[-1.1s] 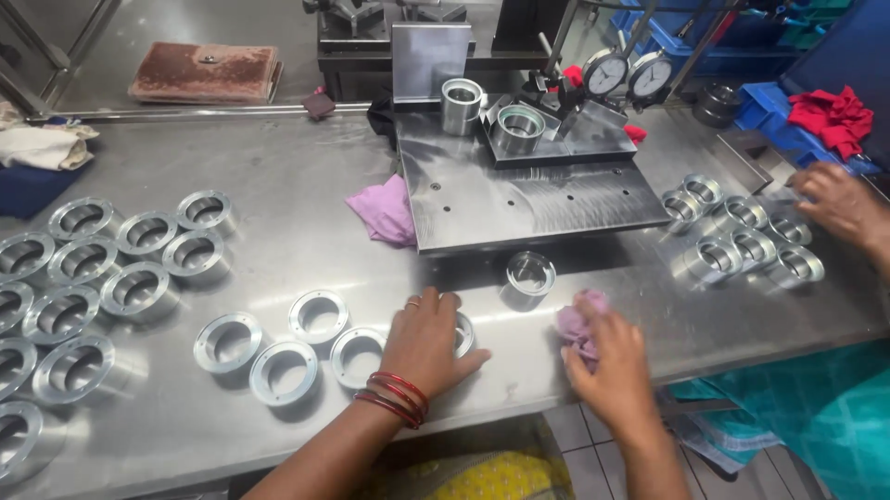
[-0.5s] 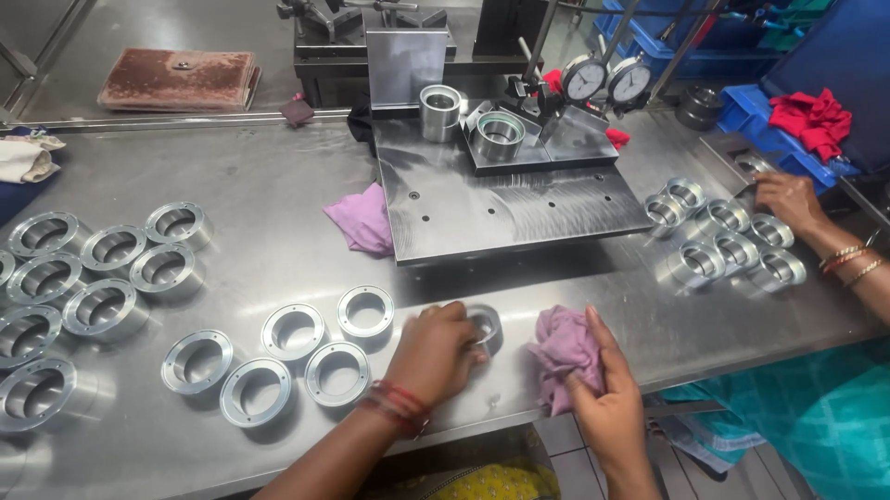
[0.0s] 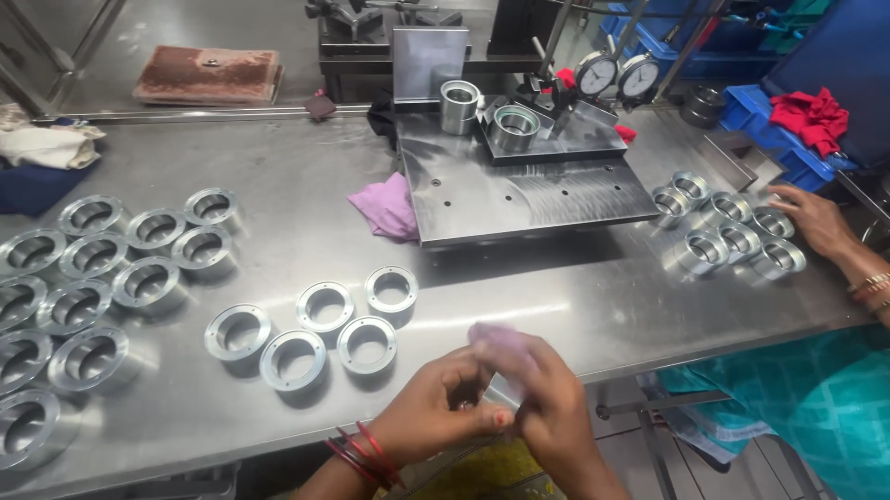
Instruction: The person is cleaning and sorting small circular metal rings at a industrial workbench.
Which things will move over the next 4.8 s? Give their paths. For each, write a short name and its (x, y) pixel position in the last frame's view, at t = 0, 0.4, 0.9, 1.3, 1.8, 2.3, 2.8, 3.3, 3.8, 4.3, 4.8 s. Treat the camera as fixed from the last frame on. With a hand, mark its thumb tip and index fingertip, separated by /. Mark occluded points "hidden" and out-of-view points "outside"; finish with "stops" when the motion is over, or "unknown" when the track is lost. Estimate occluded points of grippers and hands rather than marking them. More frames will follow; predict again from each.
pink wiping cloth: (503, 350) (486, 464) (499, 392) (526, 320) (533, 305) (553, 306) (549, 311) (551, 312) (567, 325) (541, 302) (504, 300)
flanged metal ring: (501, 392) (500, 381) (456, 345) (441, 358) (427, 334) (349, 309) (264, 307) (230, 293) hidden hidden hidden
flanged metal ring: (392, 292) (392, 292) (392, 292) (392, 292) (392, 292) (310, 279) (233, 271) (196, 262) hidden hidden hidden
flanged metal ring: (238, 335) (238, 335) (238, 335) (238, 335) (238, 335) (196, 343) (134, 360) (118, 377) hidden hidden hidden
flanged metal ring: (293, 362) (293, 362) (293, 362) (293, 362) (293, 362) (244, 381) (163, 411) (149, 418) hidden hidden hidden
flanged metal ring: (324, 308) (324, 308) (324, 308) (324, 308) (324, 308) (263, 320) (186, 312) (147, 307) hidden hidden hidden
flanged metal ring: (367, 346) (367, 346) (367, 346) (367, 346) (367, 346) (297, 360) hidden hidden hidden hidden hidden
shiny metal ring: (698, 253) (698, 253) (698, 253) (698, 253) (698, 253) (698, 253) (698, 253) (698, 253) (698, 253) (673, 258) (678, 201)
left hand: (508, 432)/(493, 402) (492, 433)/(488, 409) (448, 363)/(475, 304) (412, 337)/(486, 314) (446, 361)/(429, 313) (375, 326)/(332, 278) (294, 320)/(255, 275) (260, 306)/(220, 267) (320, 287)/(277, 228) (532, 353)/(529, 290) (527, 336)/(525, 330)
right hand: (509, 392)/(480, 344) (514, 395)/(492, 375) (485, 403)/(496, 361) (542, 349)/(530, 303) (534, 350)/(523, 320) (547, 335)/(541, 315) (548, 341)/(537, 314) (548, 350)/(537, 322) (571, 335)/(569, 312) (647, 285)/(668, 254) (668, 203)/(679, 191)

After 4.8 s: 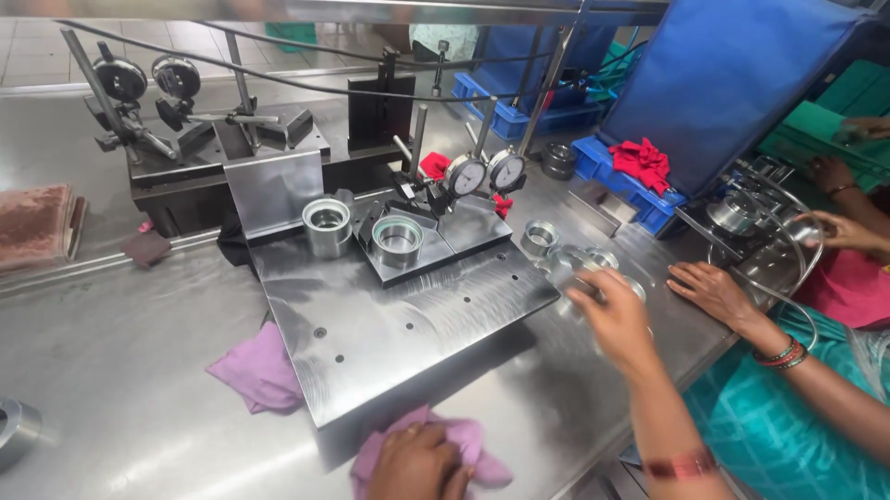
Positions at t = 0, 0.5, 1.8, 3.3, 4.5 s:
pink wiping cloth: (431, 451) (282, 456) hidden (278, 459) hidden
shiny metal ring: (577, 289) (458, 220) hidden hidden hidden
shiny metal ring: (622, 298) (622, 298) (622, 298) (627, 290) (475, 215)
left hand: (465, 472)/(461, 462) (405, 471)/(388, 443) (427, 447)/(422, 448) (502, 312)/(488, 284) (514, 328)/(502, 296)
right hand: (569, 294)/(575, 278) (475, 231)/(470, 214) (513, 239)/(505, 220) (602, 301)/(611, 276) (561, 283)/(544, 270)

